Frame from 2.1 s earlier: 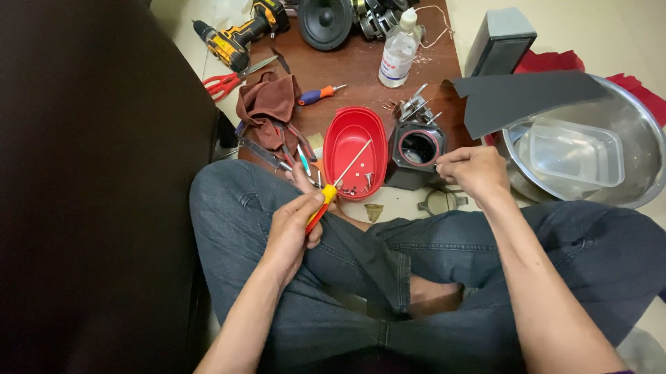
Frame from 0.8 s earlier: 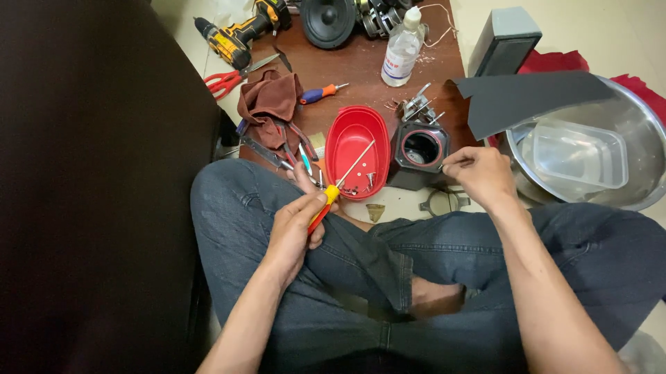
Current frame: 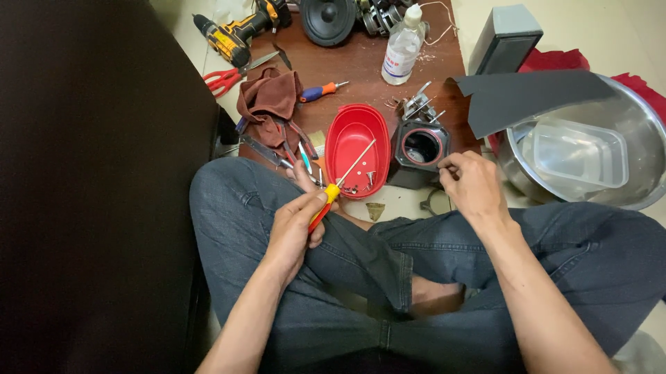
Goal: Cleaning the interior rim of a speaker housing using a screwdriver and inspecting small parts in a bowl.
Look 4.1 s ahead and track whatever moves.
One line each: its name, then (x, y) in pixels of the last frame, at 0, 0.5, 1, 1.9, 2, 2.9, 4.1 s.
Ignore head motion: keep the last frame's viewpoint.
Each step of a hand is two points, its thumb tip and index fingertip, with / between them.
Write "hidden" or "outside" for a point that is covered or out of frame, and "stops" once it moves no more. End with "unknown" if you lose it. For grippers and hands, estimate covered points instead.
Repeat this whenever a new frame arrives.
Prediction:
yellow and red screwdriver: (332, 193) (335, 195) (350, 197) (363, 166) (354, 167) (364, 157) (380, 181)
left hand: (326, 191)/(329, 187) (332, 193)/(335, 189) (349, 207)/(344, 192) (360, 161)/(345, 153) (347, 159)/(332, 153) (351, 147)/(343, 153) (365, 171)/(349, 178)
right hand: (446, 170)/(442, 166) (444, 170)/(442, 168) (436, 169)/(442, 168) (413, 170)/(446, 149) (417, 170)/(451, 147) (448, 167)/(451, 155) (445, 167)/(442, 154)

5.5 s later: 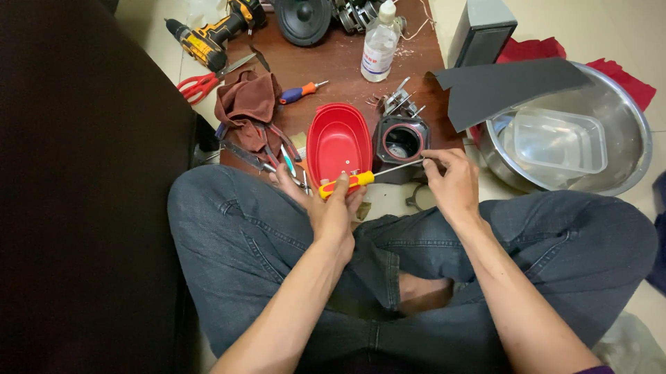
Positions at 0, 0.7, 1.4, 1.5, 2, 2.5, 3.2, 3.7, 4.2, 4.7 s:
yellow and red screwdriver: (361, 180) (288, 156) (291, 178) (284, 175) (280, 178) stops
red oval plastic bowl: (339, 150) (339, 150) (339, 150) (339, 150) (339, 150) (339, 150) (341, 166) stops
left hand: (344, 171)/(320, 178) (272, 153)/(264, 156) (285, 177)/(271, 169) (281, 176)/(267, 168) (272, 178)/(258, 172) (264, 178)/(247, 173) (265, 177)/(248, 172) stops
right hand: (430, 161)/(423, 152) (401, 160)/(399, 155) (359, 169)/(353, 162) (353, 170)/(347, 163) (346, 173)/(339, 173) (340, 180)/(342, 179) (339, 188)/(340, 185) (332, 197)/(339, 195) (331, 205)/(330, 206) (319, 200)/(338, 201)

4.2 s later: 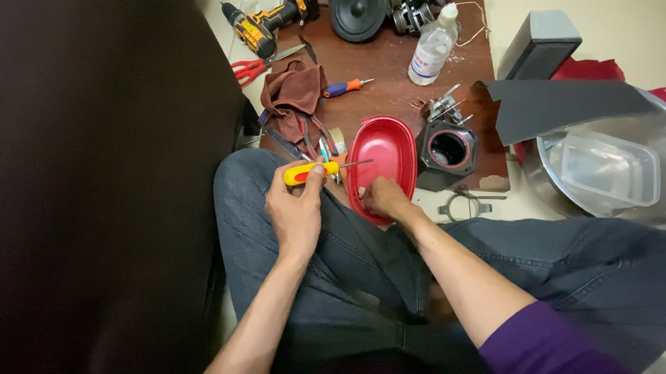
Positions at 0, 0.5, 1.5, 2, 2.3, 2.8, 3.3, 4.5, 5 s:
yellow and red screwdriver: (327, 168) (327, 169) (335, 170) (343, 176) (343, 176) (343, 177) (343, 176) (351, 189) (361, 189)
left hand: (319, 166)/(301, 161) (320, 167)/(302, 162) (328, 168)/(311, 162) (337, 175)/(318, 168) (337, 173)/(318, 168) (338, 175)/(320, 168) (337, 175)/(318, 168) (349, 182)/(333, 179) (362, 180)/(346, 174)
right hand: (363, 203)/(362, 204) (353, 196)/(370, 200) (393, 186)/(397, 176) (435, 181)/(439, 173) (478, 172)/(483, 163) (469, 170)/(473, 163) (472, 174)/(470, 167) (466, 184)/(469, 186) (442, 189)/(444, 192)

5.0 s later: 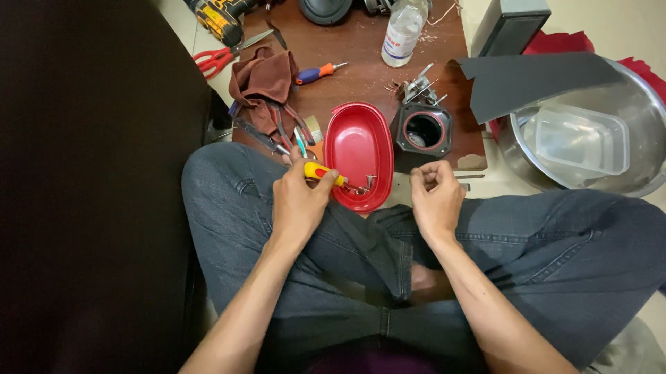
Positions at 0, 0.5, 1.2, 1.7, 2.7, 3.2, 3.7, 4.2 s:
left hand: (334, 169)/(319, 163) (344, 176)/(330, 165) (348, 174)/(334, 161) (346, 178)/(337, 161) (345, 179)/(338, 162) (341, 180)/(336, 162) (342, 181)/(335, 165) (338, 175)/(328, 164)
right hand: (418, 172)/(420, 175) (415, 172)/(417, 174) (414, 173)/(414, 177) (413, 173)/(413, 175) (412, 174)/(413, 176) (410, 174)/(412, 176) (411, 174)/(413, 176) (395, 182)/(396, 180)

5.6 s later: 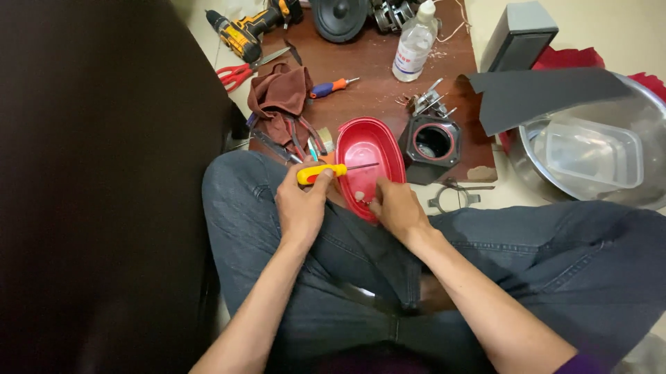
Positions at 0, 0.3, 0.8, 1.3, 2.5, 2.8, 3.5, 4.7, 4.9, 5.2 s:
small metal screw: hidden hidden hidden hidden (389, 182) (389, 186) (388, 187) (419, 120) stops
right hand: (374, 202)/(377, 200) (397, 192)/(396, 188) (363, 198)/(367, 198) (365, 202)/(376, 195) (391, 187)/(390, 177) (390, 186)/(394, 176) (397, 186)/(398, 174) (426, 124)/(423, 117) stops

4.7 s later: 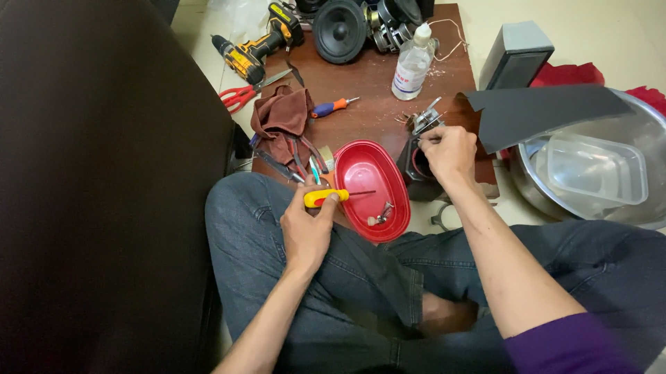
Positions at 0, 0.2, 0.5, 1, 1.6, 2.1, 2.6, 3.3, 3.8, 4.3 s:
yellow and red screwdriver: (338, 195) (337, 195) (338, 195) (338, 195) (338, 196) (338, 196) (339, 197) (341, 198) (343, 199) (368, 196)
black speaker housing with red rim: (426, 167) (426, 167) (426, 167) (426, 167) (426, 167) (426, 167) (426, 167) (431, 169) (431, 168) (453, 183)
left hand: (335, 194)/(323, 186) (337, 195)/(323, 187) (335, 195)/(321, 185) (335, 195)/(321, 185) (335, 194)/(323, 185) (335, 195)/(322, 186) (336, 196)/(323, 187) (340, 197)/(326, 186) (340, 198)/(326, 189) (366, 200)/(350, 188)
right hand: (426, 143)/(423, 136) (423, 140)/(418, 133) (423, 141)/(418, 135) (419, 138)/(416, 137) (418, 142)/(416, 140) (421, 141)/(420, 138) (417, 148)/(415, 145) (470, 166)/(408, 185) (462, 157)/(414, 172) (485, 172)/(445, 178)

